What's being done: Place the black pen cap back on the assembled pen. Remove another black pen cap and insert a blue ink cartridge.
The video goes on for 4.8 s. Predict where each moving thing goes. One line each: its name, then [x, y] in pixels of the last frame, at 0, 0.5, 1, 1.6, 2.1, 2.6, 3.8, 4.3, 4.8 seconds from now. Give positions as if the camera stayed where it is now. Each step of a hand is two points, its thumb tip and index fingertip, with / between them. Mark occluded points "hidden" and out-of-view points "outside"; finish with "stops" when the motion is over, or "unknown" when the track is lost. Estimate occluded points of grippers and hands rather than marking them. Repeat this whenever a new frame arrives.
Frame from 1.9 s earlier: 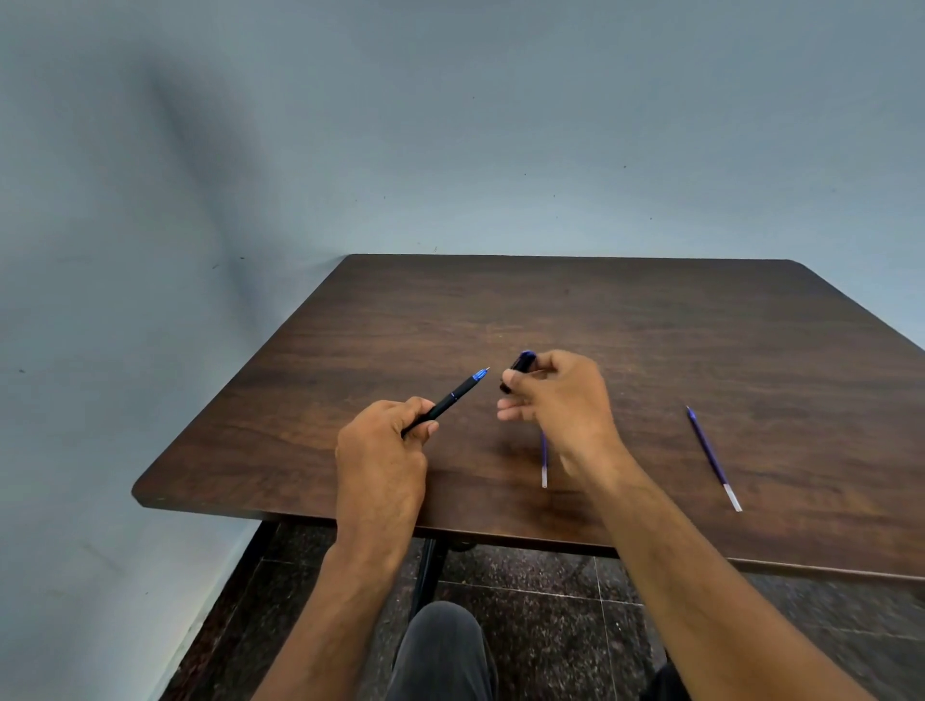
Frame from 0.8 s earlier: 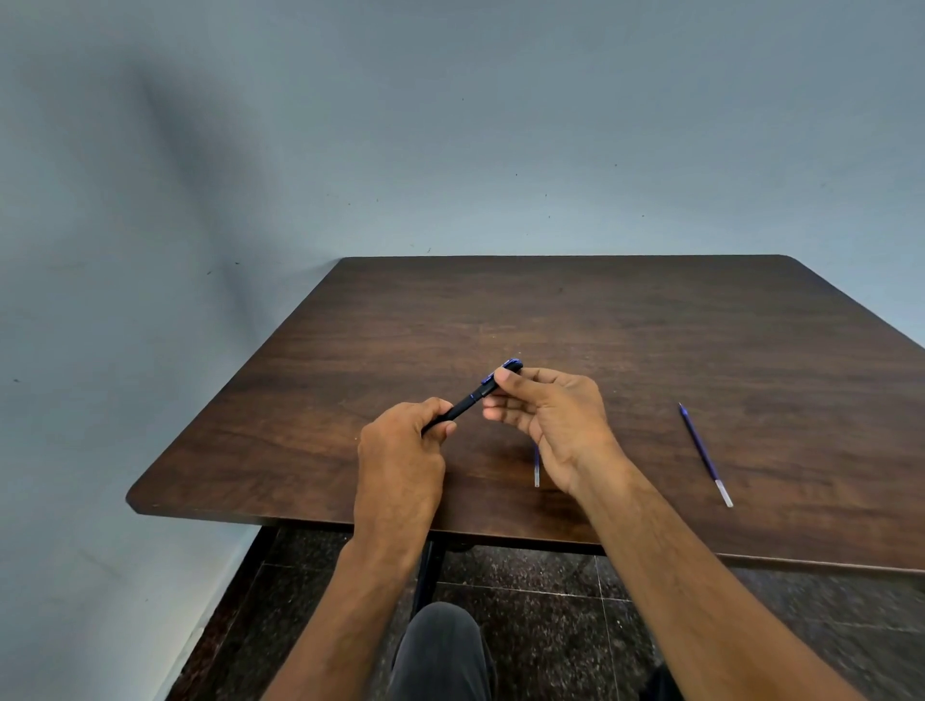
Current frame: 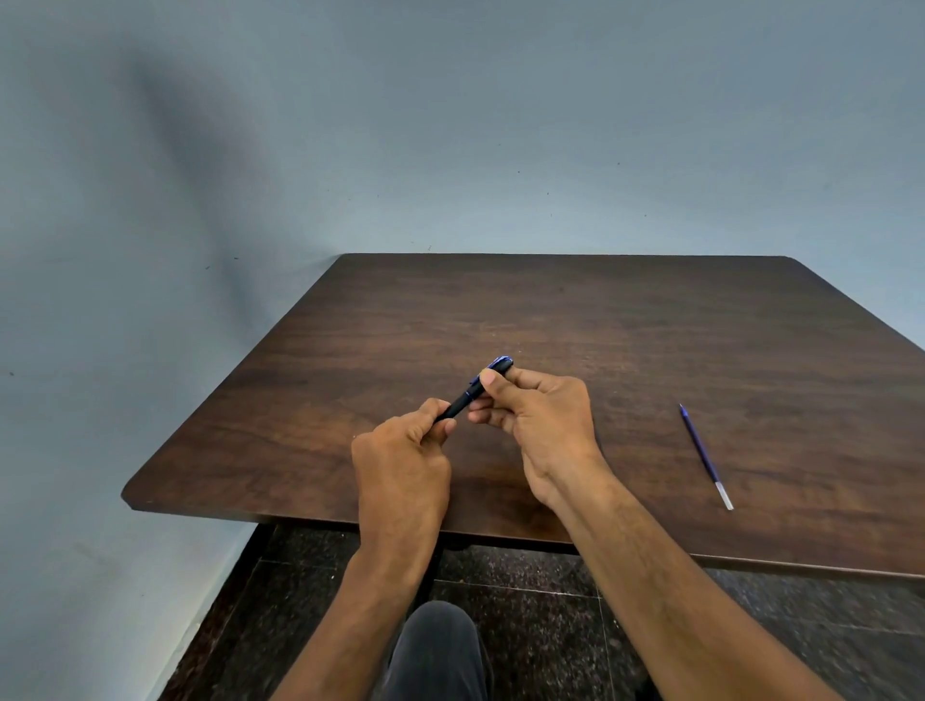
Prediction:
black pen with blue tip: [449, 411] [446, 415] [430, 432] [428, 460] [421, 455] stops
black pen cap: [491, 374] [453, 384] [433, 397] [430, 409] stops
black pen barrel: hidden [589, 447] [589, 447] [589, 447] [589, 447] [601, 456] [620, 435] [620, 422] [620, 410]
black pen cap: hidden [577, 404] [577, 404] [577, 404] [581, 404] [585, 403] [578, 383] [582, 385] [586, 377]
left hand: [443, 425]/[453, 400] [460, 409]/[448, 419] [436, 415]/[430, 432] [432, 419]/[430, 434] [424, 416]/[421, 425] [531, 399]/[528, 396] [576, 385]/[574, 389] [583, 386]/[580, 391] [581, 373]/[576, 384]
right hand: [484, 375]/[475, 386] [450, 383]/[451, 395] [425, 410]/[433, 420] [429, 412]/[436, 421] [482, 396]/[483, 408] [580, 408]/[608, 418] [586, 396]/[582, 416] [588, 392]/[584, 439] [608, 411]/[610, 455]

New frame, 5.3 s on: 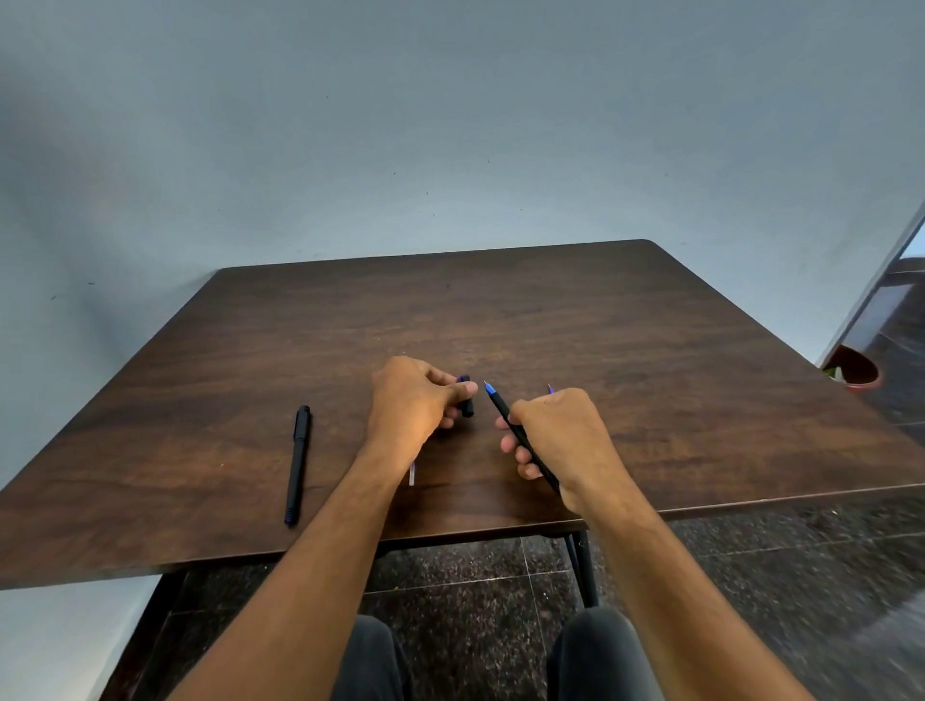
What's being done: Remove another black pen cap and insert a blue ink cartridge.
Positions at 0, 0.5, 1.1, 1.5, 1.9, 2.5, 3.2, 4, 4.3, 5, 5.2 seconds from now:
black pen barrel: [532, 451] [524, 445] [507, 438] [503, 432] [503, 435] [502, 435] [504, 432] [503, 430] [498, 436] [515, 458] [521, 462]
black and blue pen tip section: [496, 399] [488, 389] [466, 379] [462, 368] [462, 372] [461, 371] [461, 368] [463, 364] [456, 364] [452, 353] [448, 363]
left hand: [474, 385]/[460, 387] [480, 388]/[464, 395] [461, 375]/[478, 367] [477, 357]/[474, 372] [472, 375]/[477, 369] [458, 377]/[476, 360] [457, 379]/[476, 360] [460, 370]/[473, 358] [466, 360]/[458, 363] [464, 348]/[455, 353] [457, 352]/[449, 362]
right hand: [515, 420]/[496, 431] [501, 410]/[491, 413] [484, 405]/[469, 410] [482, 396]/[465, 405] [482, 400]/[466, 402] [482, 398]/[465, 400] [482, 397]/[469, 392] [481, 394]/[471, 383] [475, 401]/[468, 386] [488, 420]/[479, 429] [494, 421]/[486, 428]

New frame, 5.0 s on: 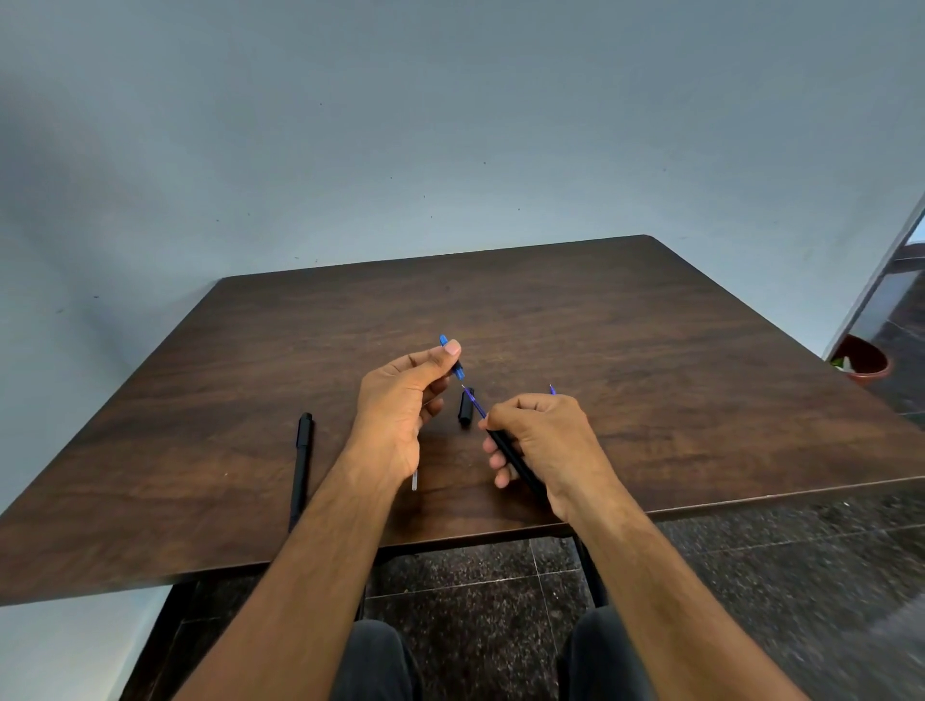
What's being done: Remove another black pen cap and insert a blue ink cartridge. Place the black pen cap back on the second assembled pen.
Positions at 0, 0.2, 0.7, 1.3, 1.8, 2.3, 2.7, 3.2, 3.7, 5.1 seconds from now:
black pen barrel: [516, 460] [522, 464] [523, 460] [509, 457] [495, 405] [497, 408] [497, 409] [521, 412] [520, 416] [373, 445]
black and blue pen tip section: [451, 356] [447, 365] [462, 435] [463, 440] hidden hidden hidden hidden hidden hidden
blue ink cartridge: [477, 405] [486, 409] [495, 390] [497, 386] [517, 375] [564, 361] [603, 388] [581, 425] [581, 429] [573, 429]
left hand: [462, 350]/[454, 355] [455, 354]/[448, 365] [481, 432]/[459, 427] [484, 429]/[457, 428] [502, 412]/[492, 397] [516, 406]/[516, 394] [511, 403]/[515, 390] [531, 407]/[533, 398] [531, 411]/[532, 398] [388, 409]/[385, 415]
right hand: [489, 422]/[480, 431] [495, 422]/[487, 430] [501, 408]/[492, 416] [495, 404]/[489, 410] [503, 392]/[504, 398] [568, 357]/[566, 361] [591, 367]/[594, 375] [566, 399]/[572, 412] [562, 399]/[569, 411] [417, 417]/[427, 416]

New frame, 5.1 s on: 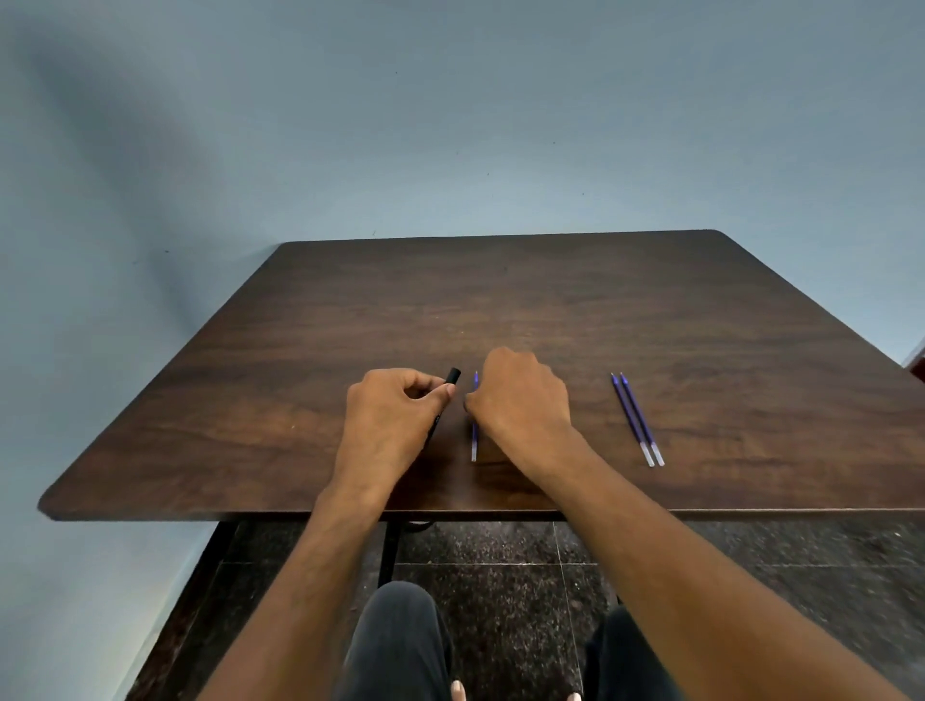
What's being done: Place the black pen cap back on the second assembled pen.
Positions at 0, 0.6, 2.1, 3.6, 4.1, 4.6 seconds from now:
black pen barrel: [437, 413] [429, 408] [460, 394] [451, 397] [453, 399] [458, 403]
black and blue pen tip section: hidden hidden [521, 422] [521, 422] [542, 396] [558, 377]
blue ink cartridge: [474, 416] [474, 414] [516, 348] [502, 378] [503, 386] [506, 393]
left hand: [454, 380]/[450, 386] [442, 385]/[439, 390] [474, 392]/[473, 379] [471, 397]/[474, 378] [467, 402]/[472, 384] [469, 405]/[476, 387]
right hand: [477, 392]/[489, 391] [445, 395]/[474, 387] [512, 352]/[512, 359] [505, 394]/[548, 421] [535, 404]/[543, 417] [553, 381]/[548, 380]

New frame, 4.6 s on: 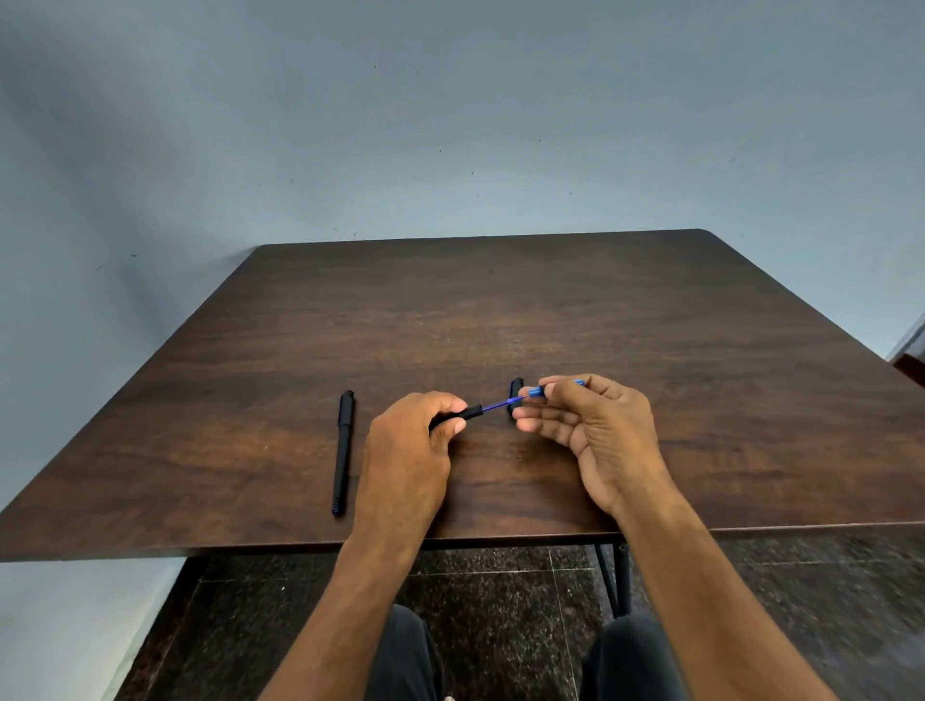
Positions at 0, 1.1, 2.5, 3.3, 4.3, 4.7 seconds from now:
black and blue pen tip section: [551, 389] [518, 402] stops
right hand: [545, 393]/[540, 392] [508, 408]/[502, 408] [508, 401]/[510, 410] [504, 392]/[511, 415] [506, 412]/[506, 400] [502, 402]/[511, 382]

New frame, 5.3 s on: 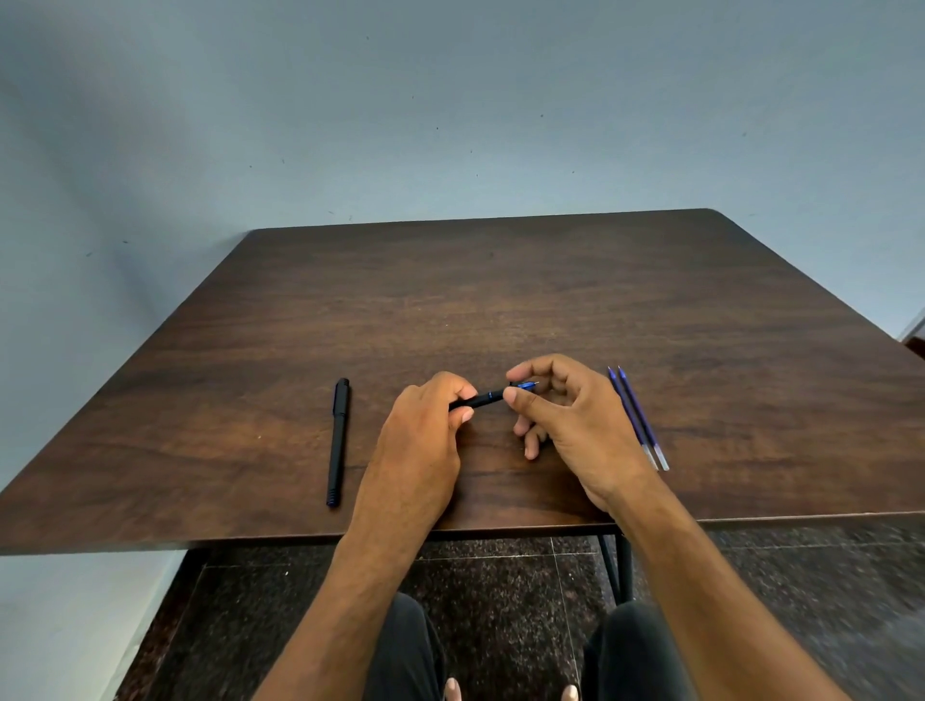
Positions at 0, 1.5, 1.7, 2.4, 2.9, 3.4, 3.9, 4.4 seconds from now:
black pen barrel: [458, 405] [463, 403] [440, 388] [449, 392] [458, 394] [460, 396] [454, 398] [450, 404]
black pen cap: [516, 376] [516, 376] [516, 376] [521, 377] [545, 353] [524, 364] [496, 378] [486, 385]
black and blue pen tip section: [515, 389] [506, 387] [479, 353] [490, 362] [496, 370] hidden hidden hidden
left hand: [463, 405]/[473, 394] [459, 398]/[470, 386] [438, 388]/[459, 383] [447, 390]/[460, 382] [452, 388]/[461, 369] [453, 391]/[460, 369] [446, 392]/[455, 397] [433, 405]/[449, 419]
right hand: [505, 391]/[510, 379] [501, 390]/[509, 388] [522, 386]/[525, 389] [516, 377]/[520, 375] [539, 354]/[552, 340] [525, 356]/[528, 352] [518, 358]/[510, 370] [510, 364]/[497, 386]

